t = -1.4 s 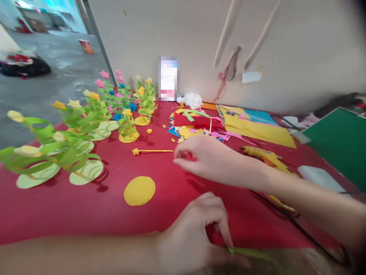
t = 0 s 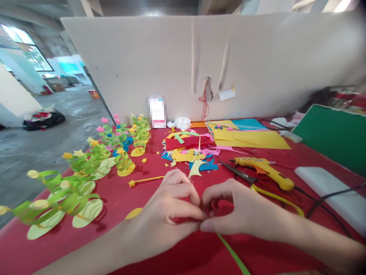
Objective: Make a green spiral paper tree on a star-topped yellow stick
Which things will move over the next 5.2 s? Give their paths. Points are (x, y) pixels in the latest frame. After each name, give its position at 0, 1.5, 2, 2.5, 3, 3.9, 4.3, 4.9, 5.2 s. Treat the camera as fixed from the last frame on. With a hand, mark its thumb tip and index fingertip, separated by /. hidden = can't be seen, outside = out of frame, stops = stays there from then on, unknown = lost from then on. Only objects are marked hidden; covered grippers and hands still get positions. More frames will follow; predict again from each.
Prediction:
green paper strip: (229, 248) (232, 249) (225, 249) (227, 251) (220, 254) (229, 245) (226, 246) (231, 249) (221, 244)
left hand: (207, 220)/(211, 226) (208, 223)/(202, 229) (207, 228)/(197, 229) (205, 229)/(199, 235) (207, 237)/(203, 243) (210, 225)/(206, 228) (206, 231)/(208, 242) (208, 222)/(198, 226) (208, 223)/(208, 223)
right hand: (201, 228)/(204, 225) (197, 229)/(202, 229) (197, 234)/(202, 231) (200, 237)/(206, 233) (201, 243)/(208, 236) (203, 236)/(206, 233) (200, 235)/(208, 231) (196, 235)/(200, 225) (198, 231)/(204, 226)

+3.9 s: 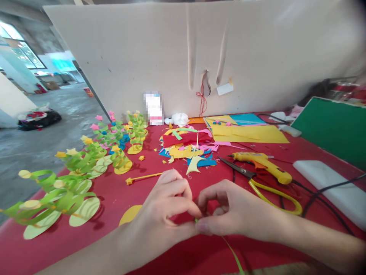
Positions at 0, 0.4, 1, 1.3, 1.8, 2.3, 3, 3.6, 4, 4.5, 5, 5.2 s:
green paper strip: (225, 241) (223, 242) (227, 245) (218, 240) (227, 248) (220, 246) (224, 245) (216, 246) (227, 244) (224, 244) (213, 241) (228, 243)
left hand: (207, 222)/(202, 225) (202, 227)/(205, 238) (204, 218)/(194, 223) (205, 219)/(205, 219) (202, 223)/(197, 230) (203, 226)/(197, 232) (204, 222)/(198, 227) (208, 236)/(205, 237) (209, 222)/(196, 226) (209, 229)/(202, 229) (200, 226)/(209, 230) (203, 221)/(200, 224)
right hand: (199, 233)/(203, 229) (196, 232)/(205, 227) (192, 232)/(196, 221) (194, 228)/(201, 223) (193, 236)/(196, 225) (194, 236)/(198, 228) (197, 233)/(204, 228) (196, 232)/(204, 230) (195, 231)/(203, 227) (197, 238)/(202, 226) (195, 229)/(200, 225) (195, 226)/(199, 222)

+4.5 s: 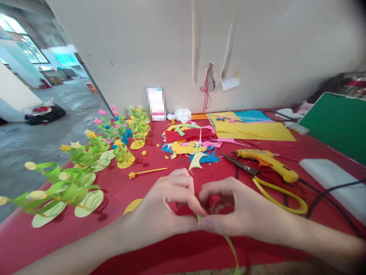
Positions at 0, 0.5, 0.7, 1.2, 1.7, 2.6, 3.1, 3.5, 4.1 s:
green paper strip: (228, 240) (216, 237) (232, 239) (231, 239) (233, 239) (225, 242) (220, 243) (219, 243) (201, 219)
left hand: (213, 224)/(205, 224) (204, 221)/(212, 225) (207, 216)/(203, 219) (207, 213)/(203, 215) (209, 220)/(203, 222) (207, 232)/(213, 231) (210, 227)/(206, 229) (209, 226)/(202, 228) (207, 215)/(206, 221)
right hand: (200, 233)/(205, 222) (199, 224)/(204, 221) (198, 221)/(202, 217) (194, 219)/(199, 216) (196, 226)/(201, 221) (202, 232)/(206, 225) (202, 230)/(208, 226) (199, 234)/(207, 229) (200, 230)/(201, 221)

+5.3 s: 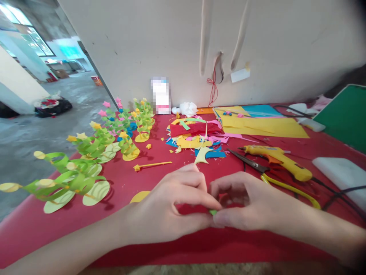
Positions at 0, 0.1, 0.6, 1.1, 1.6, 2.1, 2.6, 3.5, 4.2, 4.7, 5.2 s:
green paper strip: (214, 212) (216, 220) (208, 209) (207, 208) (209, 209) (189, 167) (198, 173) (211, 181) (207, 180) (208, 181) (209, 169)
left hand: (216, 217)/(222, 218) (216, 221)/(226, 224) (209, 207)/(209, 209) (211, 204)/(213, 209) (213, 209)/(218, 211) (194, 172)/(197, 169) (202, 179)/(204, 173) (208, 188)/(213, 176) (208, 184)/(210, 177) (210, 188)/(213, 178) (196, 173)/(209, 171)
right hand: (211, 226)/(213, 221) (211, 229)/(214, 224) (205, 216)/(206, 214) (209, 229)/(205, 209) (206, 216)/(209, 214) (208, 197)/(209, 192) (211, 178)/(209, 179) (217, 168)/(215, 172) (212, 177)/(209, 175) (214, 177)/(208, 183) (219, 166)/(216, 171)

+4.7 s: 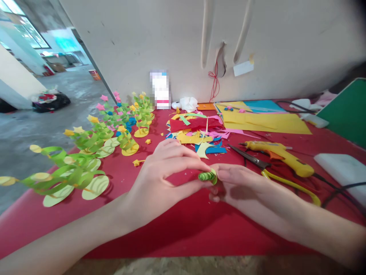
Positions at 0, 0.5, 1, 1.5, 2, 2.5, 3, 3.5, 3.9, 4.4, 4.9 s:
green paper strip: (209, 176) (210, 163) (211, 155) (212, 160) (207, 151) (207, 156) (207, 180) (210, 182) (211, 184) (211, 188) (212, 182)
left hand: (210, 183)/(214, 173) (197, 167)/(210, 166) (184, 156)/(206, 153) (209, 168)/(222, 160) (201, 166)/(200, 151) (203, 171)/(204, 155) (207, 182)/(220, 176) (212, 190)/(220, 180) (211, 185)/(214, 182) (204, 180)/(217, 178) (203, 181)/(214, 180)
right hand: (216, 172)/(208, 178) (220, 161)/(217, 166) (223, 155)/(221, 161) (220, 166)/(219, 164) (234, 146)/(230, 148) (228, 147)/(224, 142) (219, 173)/(216, 173) (219, 176)/(215, 173) (221, 175)/(215, 178) (222, 177)/(230, 192) (217, 177)/(219, 184)

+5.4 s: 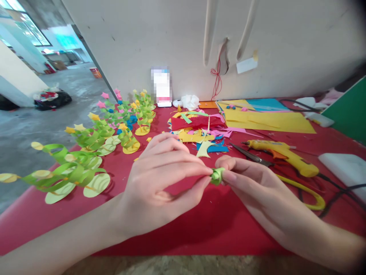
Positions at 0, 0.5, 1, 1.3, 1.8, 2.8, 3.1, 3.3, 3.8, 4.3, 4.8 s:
green paper strip: (217, 176) (216, 170) (218, 167) (215, 172) (216, 174) (217, 174) (217, 172) (213, 180) (204, 184) (212, 191) (215, 195)
left hand: (204, 178)/(215, 177) (197, 168)/(205, 171) (205, 170)/(209, 166) (208, 171)/(210, 170) (206, 178)/(209, 180) (206, 173)/(217, 168) (205, 176)/(212, 174) (203, 171)/(205, 170) (206, 183)/(216, 181) (200, 176)/(216, 174) (202, 176)/(212, 171)
right hand: (219, 171)/(219, 176) (227, 166)/(226, 172) (228, 165)/(228, 169) (222, 169)/(221, 173) (221, 173)/(220, 176) (225, 172)/(226, 176) (225, 172)/(225, 177) (221, 180)/(224, 186) (208, 197)/(210, 185) (217, 183)/(218, 192) (226, 184)/(226, 194)

